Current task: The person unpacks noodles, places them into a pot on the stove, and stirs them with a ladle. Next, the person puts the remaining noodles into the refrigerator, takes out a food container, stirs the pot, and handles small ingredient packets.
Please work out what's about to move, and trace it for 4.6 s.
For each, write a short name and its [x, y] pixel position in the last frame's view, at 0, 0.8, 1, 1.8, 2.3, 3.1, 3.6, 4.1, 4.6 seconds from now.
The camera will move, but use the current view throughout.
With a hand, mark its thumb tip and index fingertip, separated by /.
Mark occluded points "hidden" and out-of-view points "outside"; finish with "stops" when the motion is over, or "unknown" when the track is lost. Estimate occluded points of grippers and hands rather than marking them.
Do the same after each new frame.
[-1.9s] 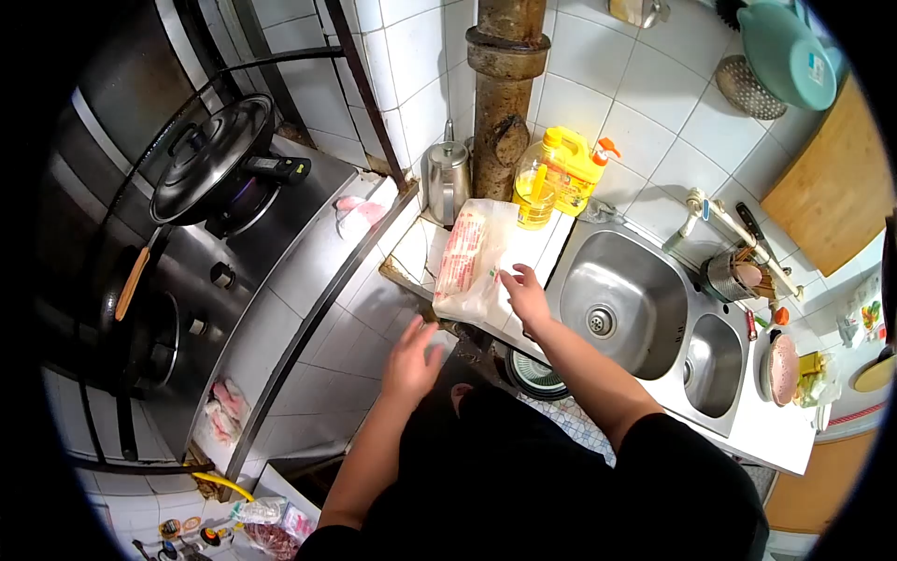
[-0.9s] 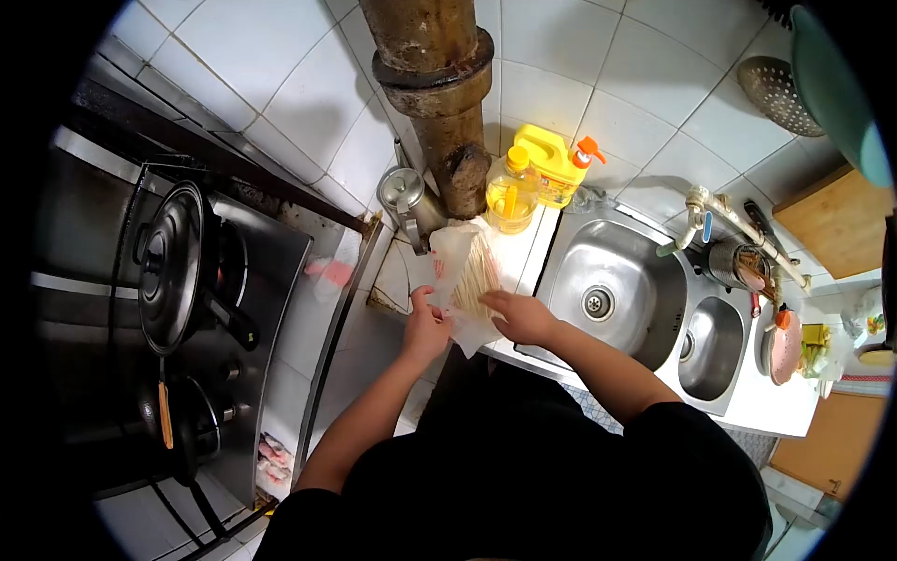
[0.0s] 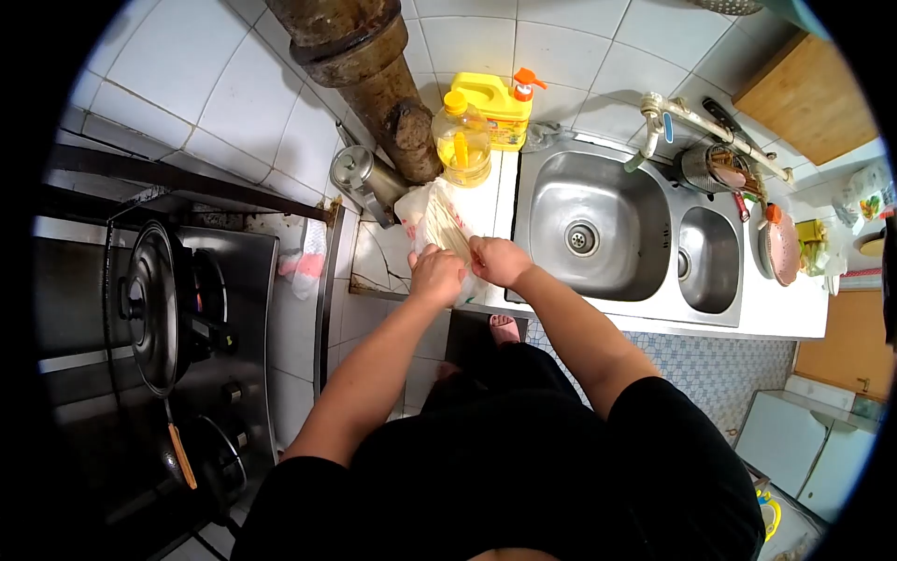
plastic noodle bag with red print: [439, 233] [438, 225] [437, 223] [445, 224] [449, 231] [453, 238] [454, 234] [412, 263] [412, 263]
left hand: [461, 274]/[456, 276] [480, 265]/[477, 263] [470, 262]/[471, 263] [476, 264]/[471, 265] [469, 270]/[464, 272] [431, 230]/[410, 226] [432, 244]/[423, 239] [364, 305]/[356, 286] [182, 481]/[167, 477]
right hand: [477, 265]/[479, 254] [485, 264]/[487, 254] [477, 263]/[485, 253] [484, 231]/[490, 227] [489, 214]/[490, 208] [518, 264]/[508, 251] [520, 269]/[506, 247] [421, 260]/[395, 244] [228, 339]/[214, 308]

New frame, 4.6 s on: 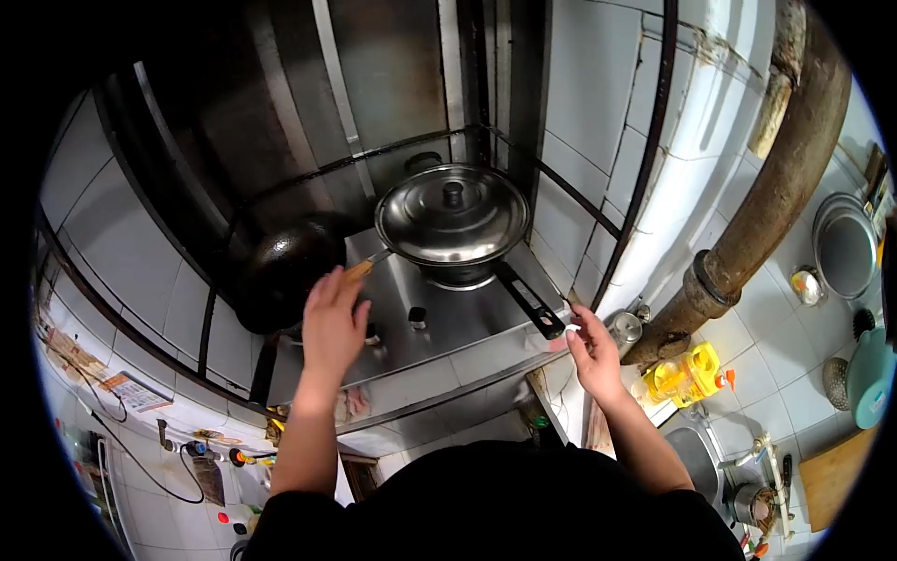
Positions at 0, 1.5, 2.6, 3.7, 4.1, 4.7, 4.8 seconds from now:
plastic noodle bag with red print: [611, 418] [611, 418] [611, 418] [611, 418] [611, 418] [626, 424] [628, 424]
steel pot lid: [451, 212] [457, 220] [313, 243] [303, 274] [289, 273] stops
ladle with wooden handle: [364, 266] [473, 303] [455, 285] [443, 289] [445, 303] stops
left hand: [365, 305]/[358, 283] [457, 195]/[457, 190] [297, 229]/[297, 212] [299, 236]/[298, 214] [614, 428]/[631, 413] [623, 422]/[631, 423] [624, 421]/[631, 424]
right hand: [568, 335]/[574, 313] [484, 326]/[477, 314] [452, 334]/[446, 326] [455, 335]/[446, 327] [577, 427]/[583, 414] [608, 468]/[618, 452] [611, 471]/[620, 456]

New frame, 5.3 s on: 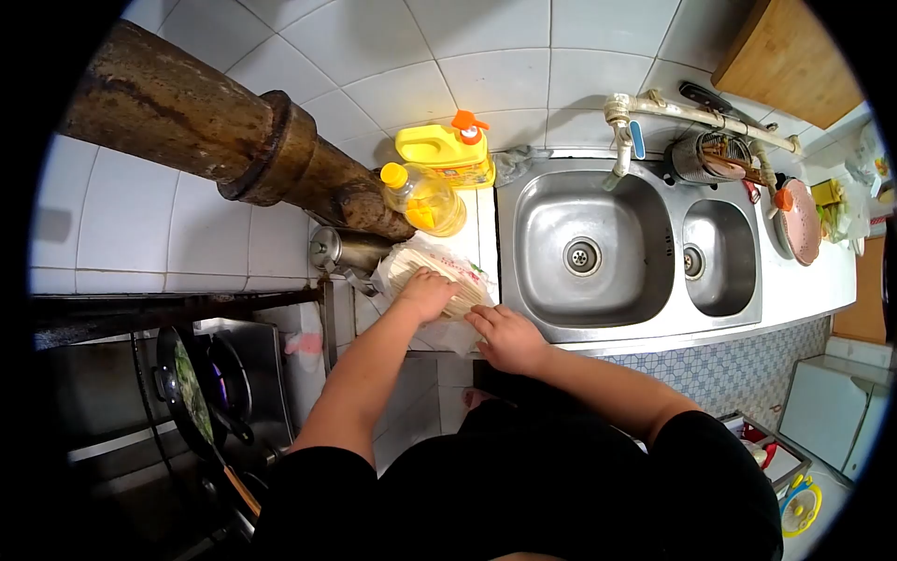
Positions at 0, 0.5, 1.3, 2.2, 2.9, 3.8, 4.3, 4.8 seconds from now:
bundle of dry white noodles: [442, 285] [437, 288] [441, 290] [180, 438] [148, 414] [157, 395] [163, 384] [144, 365]
left hand: [443, 296]/[450, 293] [437, 295]/[441, 295] [427, 292]/[436, 276] [179, 409]/[176, 406] [144, 412]/[146, 407] [152, 396]/[156, 388] [153, 394]/[154, 385] [171, 419]/[170, 413]
right hand: [485, 344]/[470, 317] [494, 344]/[478, 321] [488, 321]/[483, 271] [254, 398]/[245, 360] [136, 392]/[138, 389] [144, 375]/[148, 369] [153, 362]/[155, 355] [138, 373]/[139, 371]

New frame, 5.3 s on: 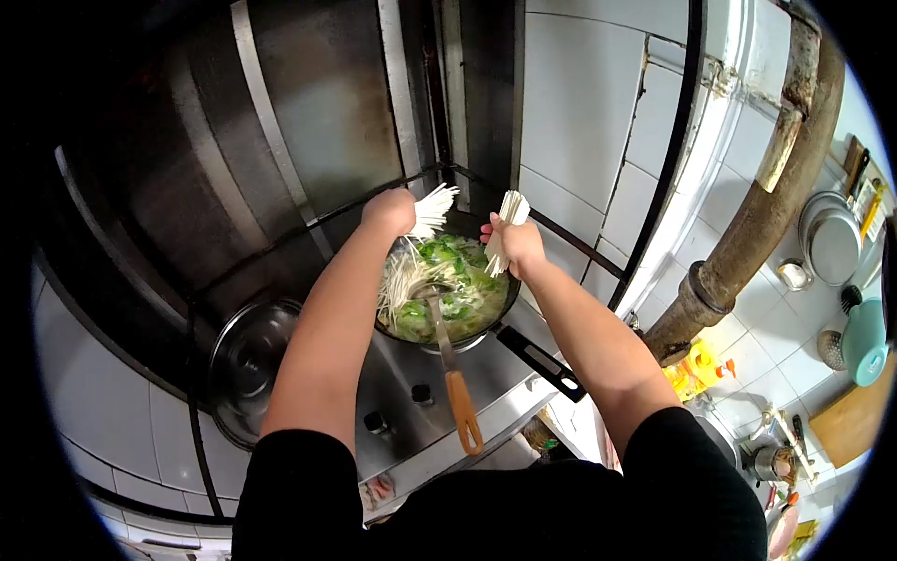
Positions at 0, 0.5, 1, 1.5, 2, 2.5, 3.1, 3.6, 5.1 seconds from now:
bundle of dry white noodles: [506, 231] [529, 238] [531, 249] [535, 254] [521, 257] [521, 251] [513, 247] [502, 249] [496, 232]
ladle with wooden handle: [453, 372] [453, 372] [453, 372] [453, 372] [453, 372] [453, 372] [406, 376] [414, 342] [417, 325]
left hand: [398, 217]/[405, 214] [441, 240]/[433, 228] [440, 221]/[442, 220] [432, 248]/[429, 248] [406, 259]/[404, 247] [482, 389]/[454, 354] [395, 452]/[375, 411] [407, 406]/[394, 370] [415, 385]/[401, 347]
right hand: [491, 214]/[491, 219] [514, 218]/[513, 223] [516, 229]/[515, 234] [519, 234]/[517, 240] [504, 238]/[503, 243] [505, 231]/[503, 236] [499, 232]/[500, 233] [492, 239]/[493, 229] [479, 218]/[478, 231]

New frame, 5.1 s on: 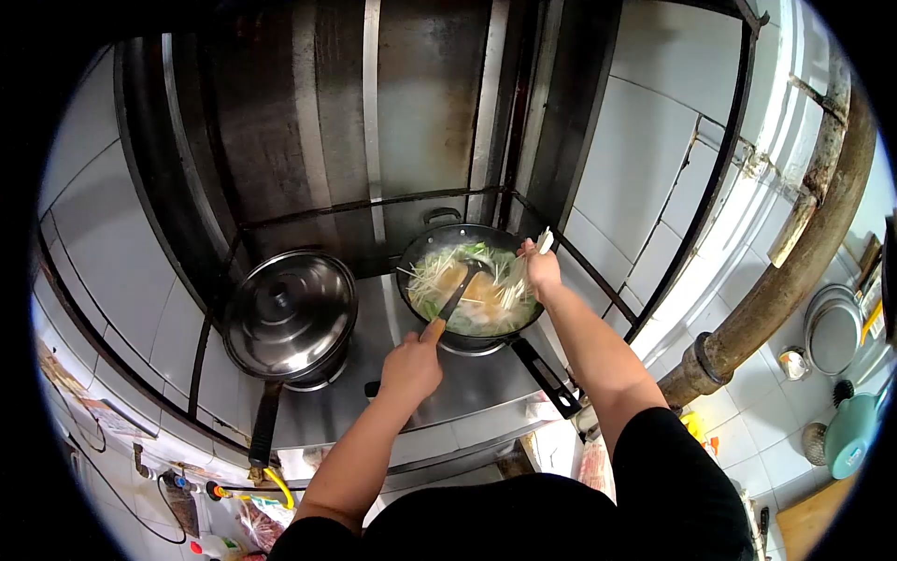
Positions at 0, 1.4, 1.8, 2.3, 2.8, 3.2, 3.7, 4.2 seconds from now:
bundle of dry white noodles: [537, 257] [508, 247] [504, 240] [482, 269] hidden hidden hidden hidden
ladle with wooden handle: [447, 311] [424, 317] [418, 337] [422, 357] [456, 314] [436, 308] [452, 304] [423, 281]
left hand: [429, 360]/[429, 324] [408, 368]/[407, 334] [395, 394]/[396, 359] [396, 417]/[394, 382] [441, 350]/[437, 325] [435, 317]/[417, 336] [412, 343]/[410, 327] [399, 319]/[398, 290]
right hand: [526, 240]/[521, 252] [497, 255]/[499, 243] [500, 245]/[503, 249] [492, 245]/[489, 247] [527, 278]/[526, 281] [557, 391]/[557, 376] [556, 412]/[564, 378] [557, 411]/[562, 378]

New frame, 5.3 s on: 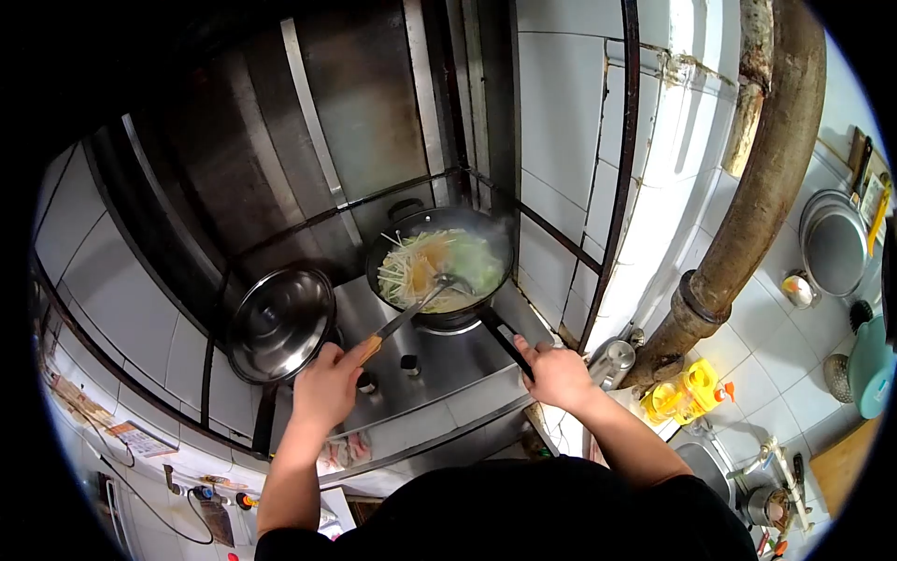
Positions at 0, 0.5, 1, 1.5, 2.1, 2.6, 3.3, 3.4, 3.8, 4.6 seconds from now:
ladle with wooden handle: [398, 321] [411, 326] [404, 285] [378, 290] [406, 304] [416, 316] [411, 291] [402, 295] [407, 317] [391, 325]
left hand: [357, 373]/[362, 345] [385, 371]/[391, 346] [388, 328]/[385, 304] [360, 328]/[366, 323] [376, 351]/[383, 330] [375, 375]/[392, 337] [383, 333]/[397, 311] [372, 335]/[385, 318] [367, 360]/[391, 335] [366, 382]/[369, 346]

